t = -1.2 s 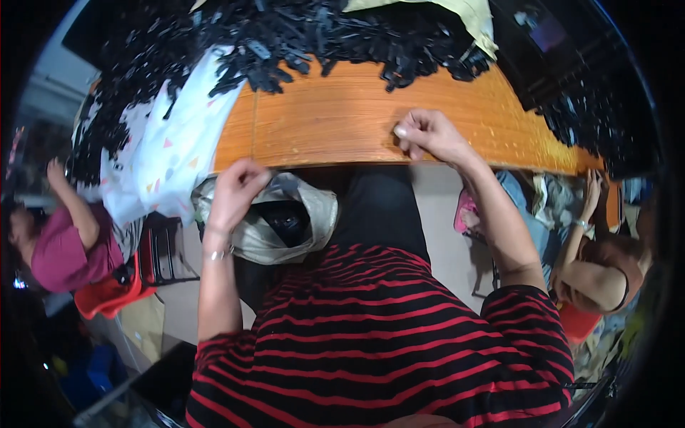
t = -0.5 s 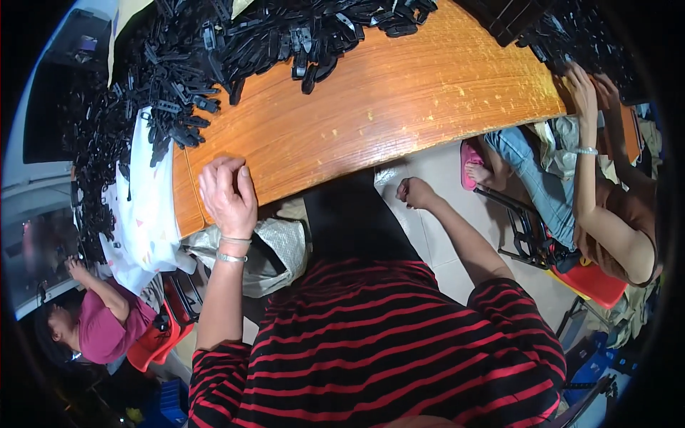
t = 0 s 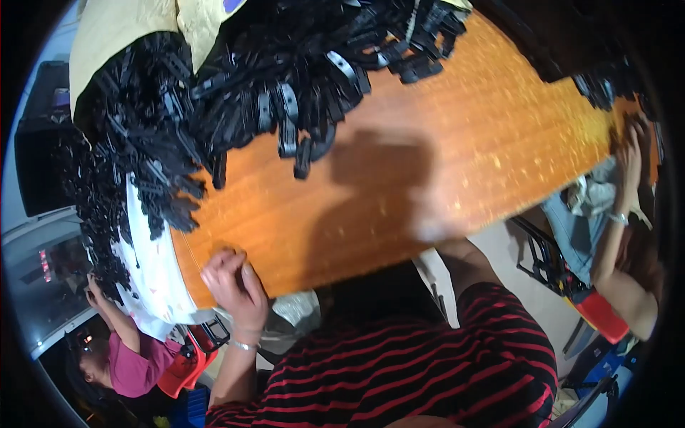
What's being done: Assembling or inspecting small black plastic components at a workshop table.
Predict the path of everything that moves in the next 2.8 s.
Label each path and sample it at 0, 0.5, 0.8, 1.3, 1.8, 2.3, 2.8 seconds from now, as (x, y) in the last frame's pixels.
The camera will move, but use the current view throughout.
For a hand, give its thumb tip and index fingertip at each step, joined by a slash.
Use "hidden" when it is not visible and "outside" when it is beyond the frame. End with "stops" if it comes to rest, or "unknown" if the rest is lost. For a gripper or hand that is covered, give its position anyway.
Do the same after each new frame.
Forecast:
small black plastic clip: hidden hidden hidden hidden (426, 212) (320, 270) (240, 223)
left hand: (242, 265)/(238, 257) (243, 281)/(235, 274) (238, 287)/(233, 281) (241, 285)/(237, 278) (250, 256)/(245, 247) (191, 220)/(180, 213) (190, 202)/(180, 196)
right hand: (394, 188)/(394, 186) (375, 190)/(374, 189) (374, 206)/(373, 204) (385, 224)/(385, 221) (420, 222)/(422, 214) (319, 261)/(315, 252) (244, 215)/(245, 209)

